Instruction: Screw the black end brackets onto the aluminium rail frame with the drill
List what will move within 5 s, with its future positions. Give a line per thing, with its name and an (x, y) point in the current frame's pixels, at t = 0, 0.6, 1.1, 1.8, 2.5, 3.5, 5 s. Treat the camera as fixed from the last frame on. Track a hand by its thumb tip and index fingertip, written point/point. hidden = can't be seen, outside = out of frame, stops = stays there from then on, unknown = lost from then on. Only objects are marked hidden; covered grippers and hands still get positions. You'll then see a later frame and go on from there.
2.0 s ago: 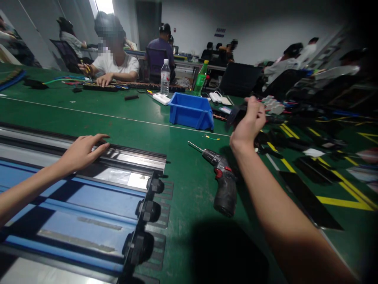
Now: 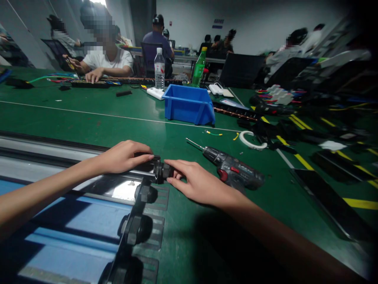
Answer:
black and red cordless drill: (233, 172) (233, 172) (233, 172) (233, 172) (233, 172) (233, 172) (238, 178)
left hand: (153, 158)/(150, 161) (157, 176)/(165, 161) (154, 177)/(165, 162) (154, 177)/(165, 161) (158, 151)/(161, 147) (193, 158)/(189, 159) (168, 135)/(165, 137)
right hand: (170, 179)/(164, 171) (171, 184)/(159, 167) (173, 175)/(167, 163) (238, 151)/(243, 153) (182, 153)/(184, 146) (187, 153)/(184, 145) (222, 180)/(237, 196)

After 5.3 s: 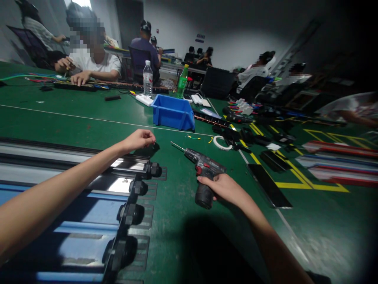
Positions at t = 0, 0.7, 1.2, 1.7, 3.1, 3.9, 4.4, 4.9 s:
black and red cordless drill: (207, 170) (215, 153) (213, 146) (199, 160) (201, 163) (201, 165) (201, 163) (199, 162)
left hand: (157, 141)/(155, 142) (156, 139)/(154, 140) (155, 135)/(153, 136) (150, 138)/(148, 138) (149, 141)/(147, 141) (148, 141)/(147, 139) (149, 142)/(147, 142) (149, 143)/(148, 143)
right hand: (199, 178)/(208, 191) (212, 162)/(211, 165) (215, 145)/(204, 141) (201, 157)/(192, 161) (201, 158)/(193, 170) stops

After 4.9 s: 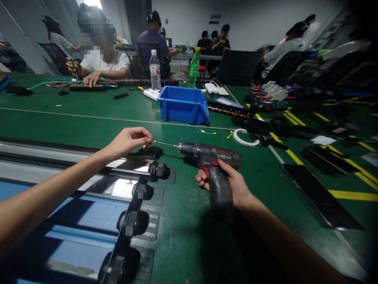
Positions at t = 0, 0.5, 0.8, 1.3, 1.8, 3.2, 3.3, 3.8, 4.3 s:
black and red cordless drill: (214, 164) (215, 164) (215, 163) (222, 159) (222, 159) (224, 158) (224, 157) (223, 157) (218, 160)
left hand: (152, 140)/(151, 141) (153, 142)/(152, 142) (153, 142)/(153, 142) (147, 138)/(147, 138) (160, 179)/(164, 166) (162, 167)/(162, 157) (165, 152)/(163, 149) (182, 144)/(180, 140) (151, 133)/(150, 135)
right hand: (217, 159)/(206, 173) (217, 159)/(208, 173) (217, 160)/(207, 172) (226, 152)/(211, 160) (226, 152)/(210, 154) (227, 152)/(210, 153) (228, 152)/(210, 151) (224, 153)/(210, 151) (219, 157)/(211, 159)

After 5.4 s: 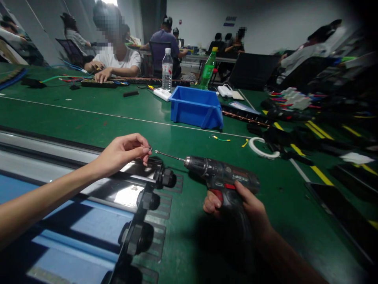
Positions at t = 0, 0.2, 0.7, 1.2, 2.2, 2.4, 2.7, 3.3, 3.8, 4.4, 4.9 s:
black and red cordless drill: (228, 185) (228, 186) (227, 187) (227, 189) (230, 201) (229, 202) (230, 199) (228, 195) stops
left hand: (149, 151)/(148, 149) (150, 153)/(149, 151) (152, 155)/(150, 154) (152, 158)/(155, 154) (155, 155)/(156, 154) (155, 155)/(156, 153) (156, 155)/(156, 154) (156, 157)/(156, 154) (156, 157)/(156, 155) (156, 158)/(156, 156) (157, 159)/(159, 154)
right hand: (233, 181)/(222, 205) (233, 180)/(222, 203) (233, 181)/(222, 205) (236, 184)/(219, 206) (232, 232)/(213, 219) (230, 230)/(211, 217) (230, 227)/(213, 214) (224, 223)/(209, 209) (223, 220)/(206, 208) (223, 219)/(209, 204) (223, 218)/(211, 206)

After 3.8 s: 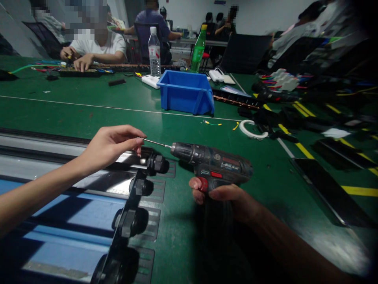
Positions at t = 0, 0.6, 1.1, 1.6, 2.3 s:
black and red cordless drill: (216, 173) (215, 171) (216, 173) (230, 163) (235, 169)
small silver screw: (144, 140) (143, 139) (141, 139) (153, 131) (161, 149)
left hand: (144, 142)/(145, 140) (144, 142)/(145, 141) (145, 144)/(148, 140) (137, 130)/(136, 123) (150, 169)/(139, 171)
right hand: (212, 194)/(197, 186) (212, 194)/(200, 183) (212, 193)/(201, 184) (229, 173)/(215, 175) (236, 184)/(225, 184)

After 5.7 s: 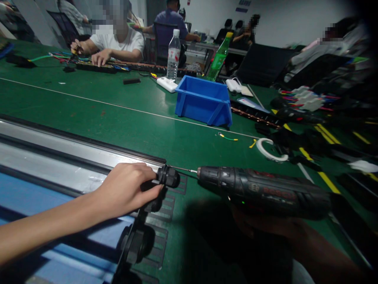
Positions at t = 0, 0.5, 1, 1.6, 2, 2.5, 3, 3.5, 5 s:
black and red cordless drill: hidden (261, 198) (253, 195) (252, 196) (252, 196) (251, 196) stops

